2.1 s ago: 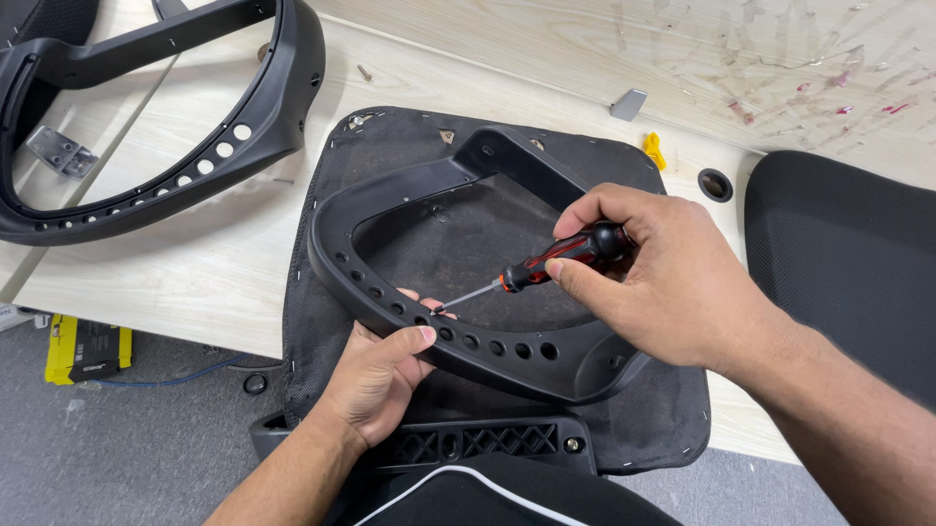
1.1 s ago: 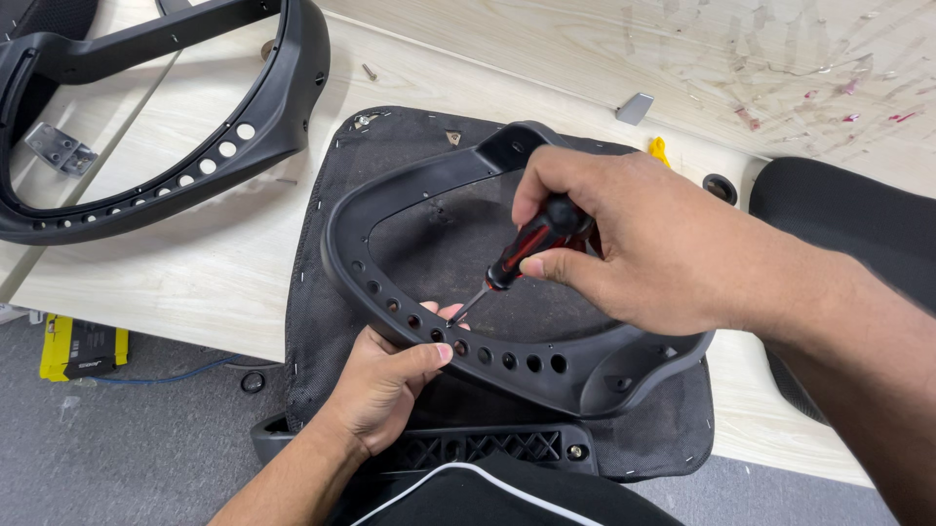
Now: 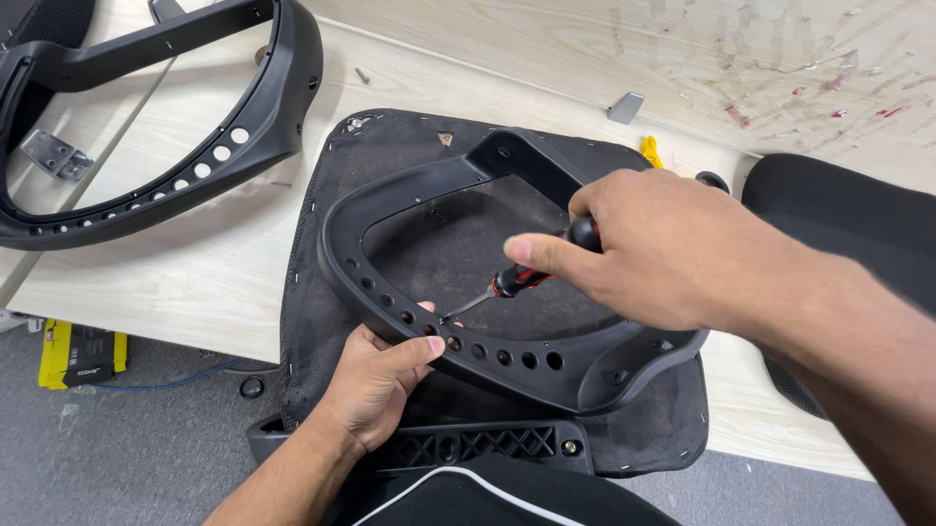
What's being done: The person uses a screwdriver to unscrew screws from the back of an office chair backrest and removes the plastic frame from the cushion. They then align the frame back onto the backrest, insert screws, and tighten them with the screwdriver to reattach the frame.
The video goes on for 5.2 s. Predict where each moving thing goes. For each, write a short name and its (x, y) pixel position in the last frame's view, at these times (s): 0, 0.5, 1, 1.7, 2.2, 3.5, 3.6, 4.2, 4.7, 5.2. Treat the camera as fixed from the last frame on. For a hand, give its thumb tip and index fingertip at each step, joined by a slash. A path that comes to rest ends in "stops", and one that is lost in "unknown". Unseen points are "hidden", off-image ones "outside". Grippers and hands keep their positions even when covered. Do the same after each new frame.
right hand: (530, 263)/(599, 258) (533, 279)/(559, 234) (517, 270)/(553, 238) (547, 262)/(607, 271) (523, 276)/(545, 234) (527, 276)/(553, 234) (528, 266)/(570, 247) (544, 255)/(595, 254) (536, 258)/(580, 240) (531, 269)/(552, 235)

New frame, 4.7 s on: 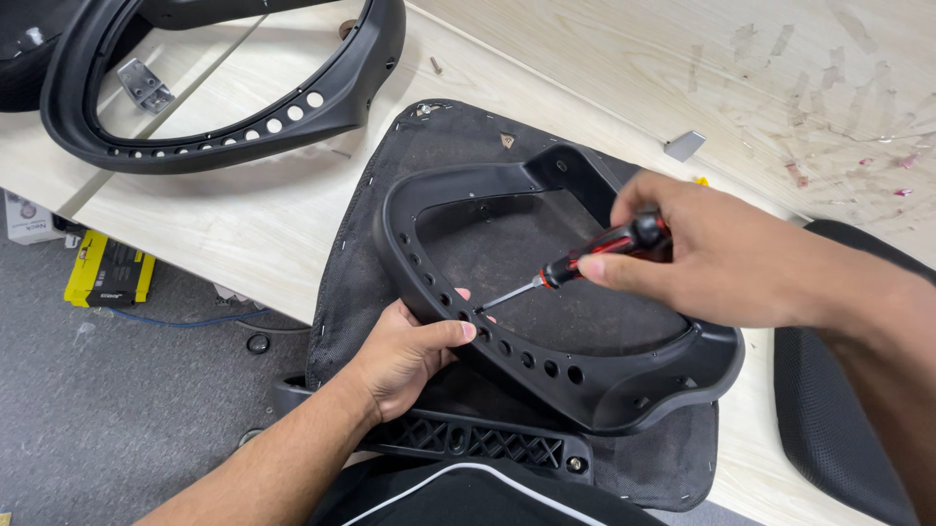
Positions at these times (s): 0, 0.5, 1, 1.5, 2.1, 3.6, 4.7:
red and black screwdriver: (573, 266) (579, 267) (581, 273) (572, 264) (567, 257) (625, 302) (734, 345)
black plastic frame with holes: (547, 295) (546, 293) (542, 291) (537, 290) (535, 287) (517, 269) (495, 294)
left hand: (470, 328)/(466, 293) (469, 326)/(465, 292) (466, 320)/(462, 286) (467, 319)/(459, 284) (466, 318)/(459, 284) (453, 310)/(451, 279) (415, 267)/(353, 212)
right hand: (590, 267)/(634, 258) (586, 277)/(611, 247) (603, 296)/(616, 254) (583, 280)/(607, 245) (579, 263)/(601, 238) (673, 296)/(669, 304) (710, 348)/(716, 346)

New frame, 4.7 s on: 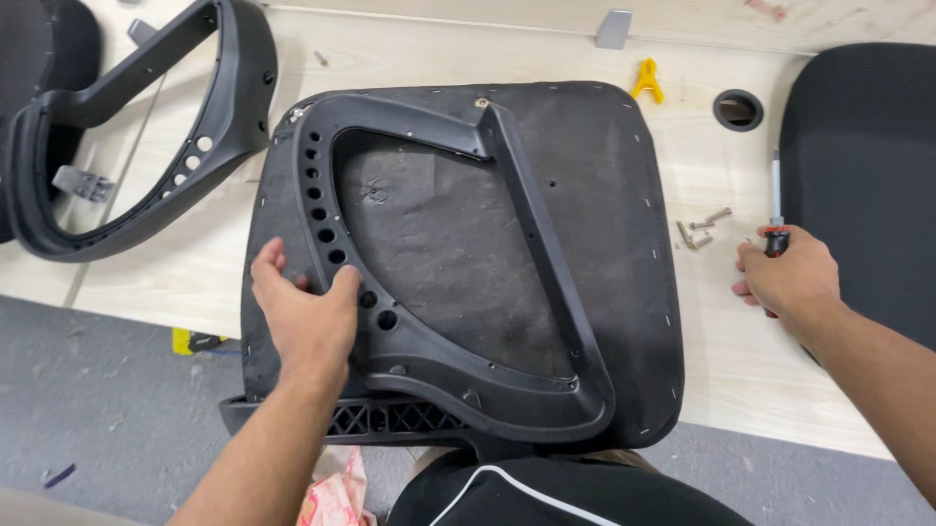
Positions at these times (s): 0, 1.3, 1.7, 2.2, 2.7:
red and black screwdriver: (777, 237) (769, 244) (795, 216) (516, 255) (446, 259)
black plastic frame with holes: (446, 270) (448, 251) (453, 231) (472, 253) (486, 261)
left hand: (351, 272)/(277, 242) (384, 308)/(385, 301) (386, 316)/(382, 284) (393, 312)/(389, 282) (410, 305)/(401, 287)
right hand: (743, 250)/(758, 244) (737, 266)/(744, 271) (745, 244)/(751, 247) (494, 294)/(496, 284) (432, 293)/(436, 294)

